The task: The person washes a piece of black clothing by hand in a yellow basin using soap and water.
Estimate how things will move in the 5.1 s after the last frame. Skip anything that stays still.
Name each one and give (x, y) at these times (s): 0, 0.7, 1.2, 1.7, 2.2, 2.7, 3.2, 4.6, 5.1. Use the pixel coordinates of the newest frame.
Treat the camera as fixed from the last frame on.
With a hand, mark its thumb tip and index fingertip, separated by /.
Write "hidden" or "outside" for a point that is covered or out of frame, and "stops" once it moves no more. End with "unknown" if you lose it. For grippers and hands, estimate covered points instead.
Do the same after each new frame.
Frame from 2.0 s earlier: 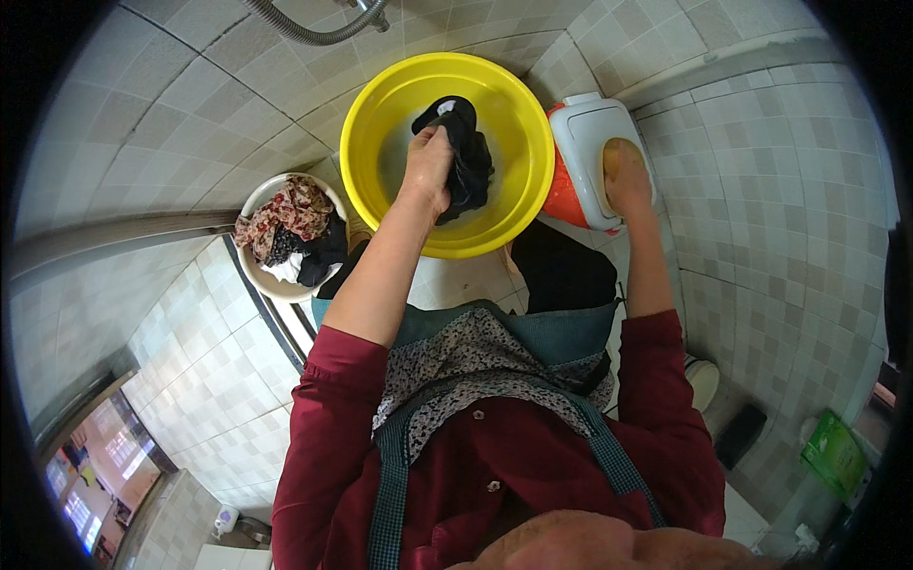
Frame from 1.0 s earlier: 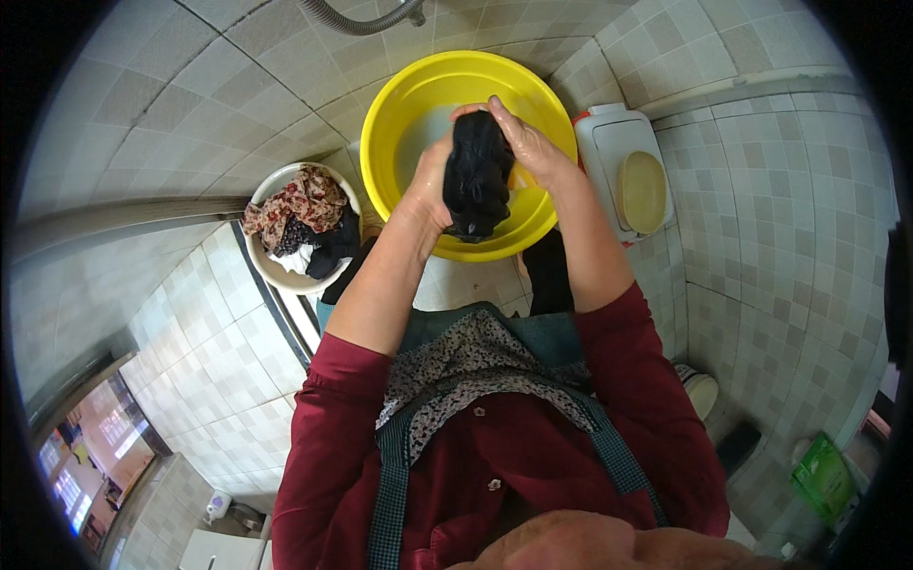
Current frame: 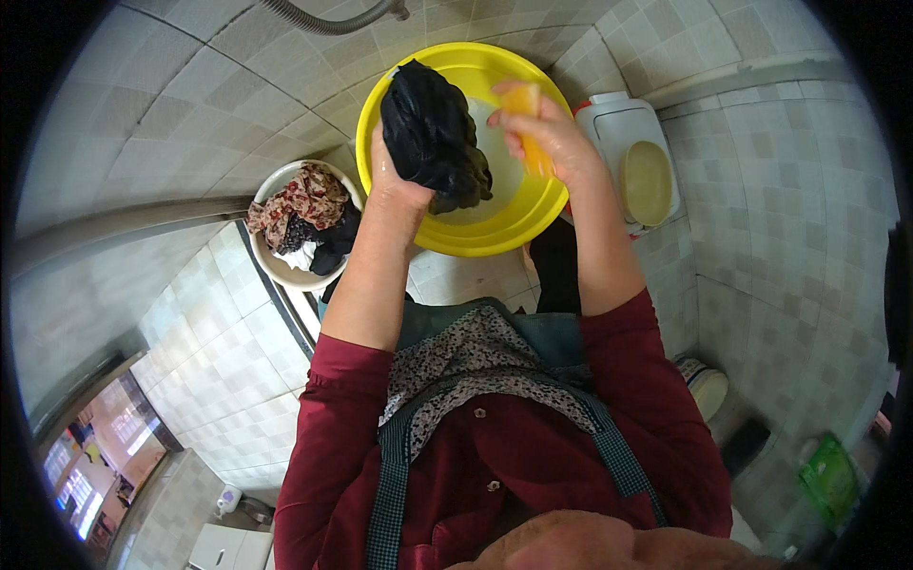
black garment with white lettering: (432, 135) (432, 120) (439, 118) (432, 122) (469, 107) (426, 91) (459, 130) (460, 143) (480, 135)
yellow soap bar: (528, 125) (473, 127) (420, 134) (519, 148) (573, 114) (433, 155) (552, 126) (628, 185) (628, 185)
left hand: (399, 95)/(426, 85) (411, 97)/(445, 93) (409, 104)/(451, 94) (394, 100)/(434, 78) (399, 105)/(433, 98) (395, 114)/(430, 99) (457, 125)/(468, 104) (442, 102)/(447, 96) (421, 100)/(453, 105)
right hand: (500, 118)/(492, 98) (456, 128)/(444, 103) (388, 151)/(399, 95) (487, 80)/(468, 79) (540, 82)/(541, 56) (405, 174)/(398, 119) (548, 64)/(525, 75) (476, 124)/(488, 110) (491, 91)/(480, 96)

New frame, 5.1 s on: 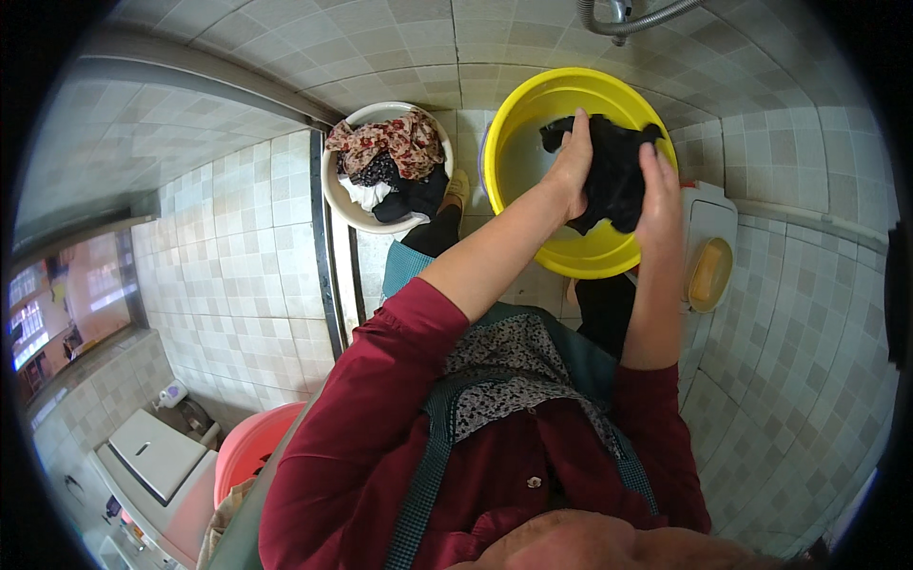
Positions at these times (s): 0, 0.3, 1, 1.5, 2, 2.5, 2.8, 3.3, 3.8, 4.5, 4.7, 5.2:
black garment with white lettering: (613, 171) (591, 151) (614, 171) (600, 166) (602, 160) (602, 146) (628, 180) (635, 162) (690, 190) (605, 140) (615, 150) (624, 160)
left hand: (580, 114)/(595, 131) (597, 130)/(608, 136) (604, 123)/(614, 128) (576, 106)/(597, 131) (583, 125)/(594, 140) (570, 111)/(583, 140) (626, 146)/(632, 162) (642, 129)/(639, 137) (608, 204)/(605, 180) (593, 115)/(609, 129) (601, 120)/(607, 128) (607, 133)/(614, 136)
right hand: (651, 144)/(632, 140) (613, 139)/(618, 145) (630, 139)/(636, 124) (612, 179)/(616, 161) (596, 159)/(614, 133) (583, 182)/(588, 173) (661, 145)/(656, 138) (659, 166)/(670, 145) (760, 198)/(751, 173) (600, 155)/(621, 144) (630, 148)/(639, 144) (642, 141)/(655, 129)

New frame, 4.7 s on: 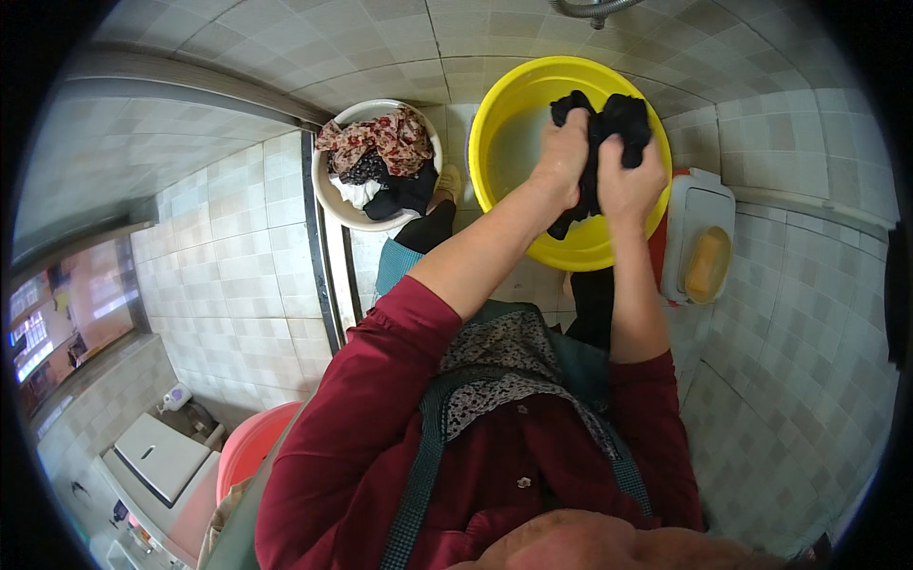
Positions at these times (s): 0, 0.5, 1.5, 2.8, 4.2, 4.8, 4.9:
black garment with white lettering: (599, 138) (610, 149) (598, 138) (640, 145) (577, 163) (599, 170) (603, 171)
left hand: (583, 108)/(591, 116) (591, 121)/(599, 124) (564, 81)/(595, 99) (621, 109)/(622, 114) (567, 111)/(569, 118) (583, 133)/(600, 144) (591, 134)/(605, 144)
right hand: (613, 135)/(624, 131) (627, 128)/(641, 115) (598, 198)/(600, 158) (681, 141)/(679, 141) (573, 182)/(563, 156) (617, 124)/(612, 135) (626, 121)/(621, 132)

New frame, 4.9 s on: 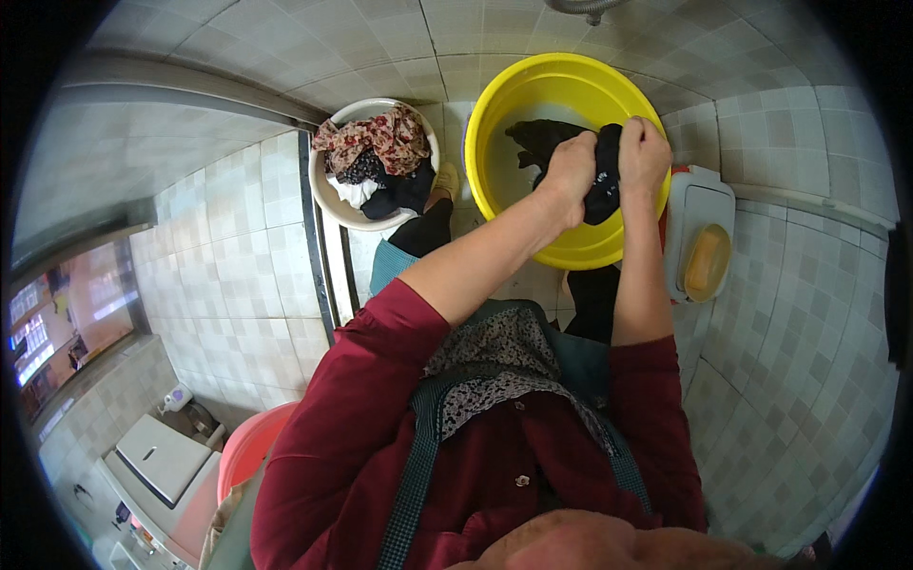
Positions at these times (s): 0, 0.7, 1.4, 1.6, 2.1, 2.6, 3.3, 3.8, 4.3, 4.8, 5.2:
black garment with white lettering: (601, 168) (640, 154) (583, 141) (593, 147) (607, 152) (577, 173) (602, 162) (605, 179) (552, 195) (554, 178) (529, 190)
left hand: (587, 131)/(603, 141) (590, 148)/(589, 121) (583, 128)/(596, 132) (575, 122)/(592, 128) (577, 115)/(595, 123) (564, 126)/(581, 134) (582, 131)/(587, 127) (593, 166)/(569, 114) (515, 151)/(554, 157) (532, 162)/(521, 163) (526, 165)/(499, 169)
right hand: (624, 118)/(618, 129) (679, 162)/(684, 141) (579, 161)/(601, 141) (606, 136)/(625, 121) (657, 127)/(645, 114) (575, 138)/(598, 126) (659, 136)/(660, 121) (642, 172)/(641, 152) (534, 207)/(539, 193) (575, 145)/(591, 142) (542, 186)/(546, 183)

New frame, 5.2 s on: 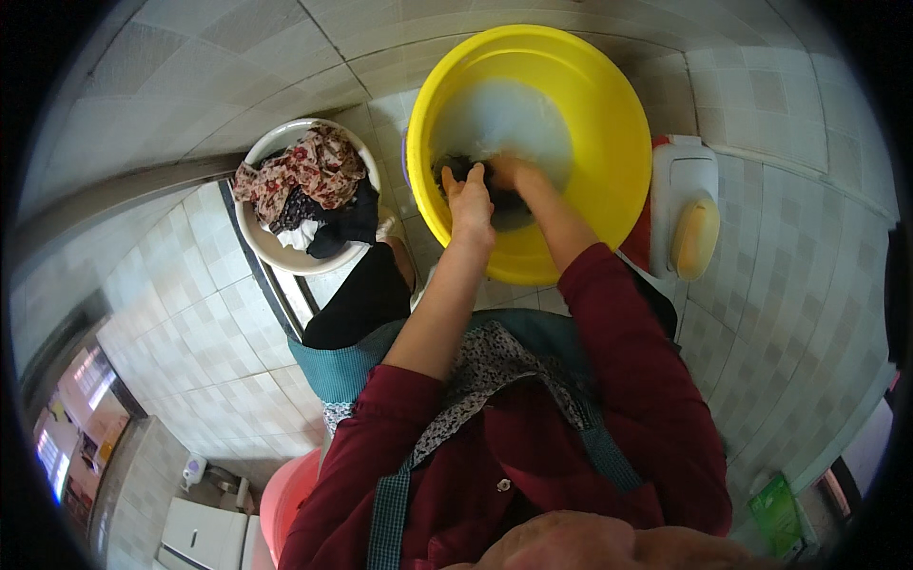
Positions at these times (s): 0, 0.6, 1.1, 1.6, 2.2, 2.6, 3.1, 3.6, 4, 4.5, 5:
black garment with white lettering: (482, 181) (473, 180) (469, 150) (501, 180) (513, 163) (528, 180) (575, 160) (605, 167) (578, 149) (576, 146) (283, 183)
left hand: (479, 165)/(445, 171) (467, 162)/(478, 153) (471, 161)/(443, 169) (446, 157)/(471, 156) (484, 155)/(462, 156) (471, 143)/(485, 162) (521, 148)/(544, 139) (580, 176)/(558, 128) (576, 206)/(558, 164) (559, 192)/(540, 159) (286, 189)/(274, 163)
right hand: (494, 168)/(497, 162) (475, 202)/(482, 199) (493, 157)/(496, 146) (523, 182)/(523, 172) (533, 138)/(543, 132) (568, 207)/(559, 174) (646, 106)/(625, 88) (663, 107)/(609, 89) (576, 109)/(587, 105) (576, 110)/(589, 109) (534, 134)/(530, 111)

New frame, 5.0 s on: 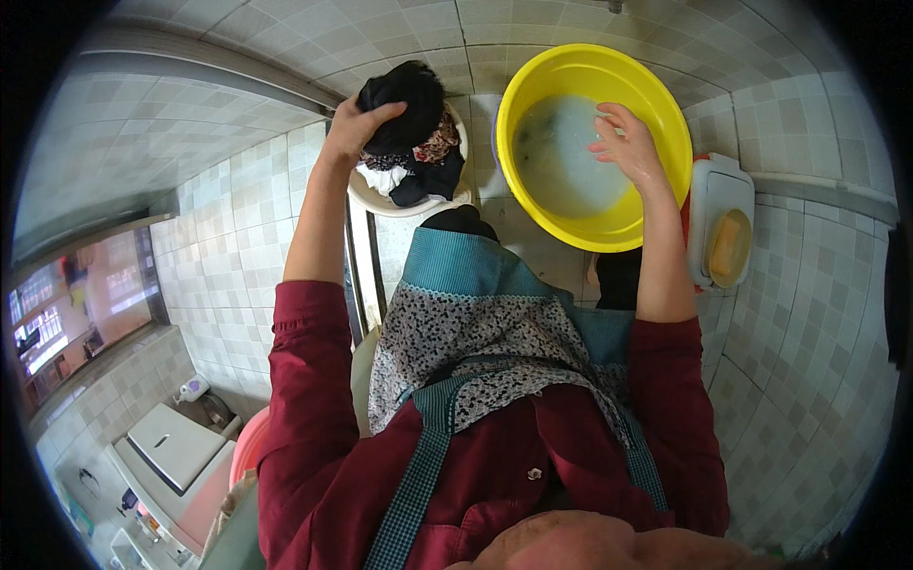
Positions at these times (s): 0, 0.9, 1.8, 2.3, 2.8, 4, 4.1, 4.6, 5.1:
plain black garment: hidden hidden (562, 176) (569, 175) (607, 160) (603, 131) (609, 131) (637, 133) (659, 124)
left hand: (407, 108)/(400, 94) (410, 132)/(421, 108) (433, 120)/(437, 107) (499, 98)/(506, 92) (607, 172)/(589, 167) (561, 132)/(570, 101) (573, 115)/(574, 104) (591, 122)/(589, 114) (590, 99)/(577, 100)
right hand: (597, 120)/(597, 109) (592, 152)/(594, 150) (566, 186)/(562, 170) (602, 177)/(605, 162) (623, 156)/(625, 149) (670, 107)/(677, 101) (679, 108)/(684, 103) (726, 87)/(728, 82) unknown

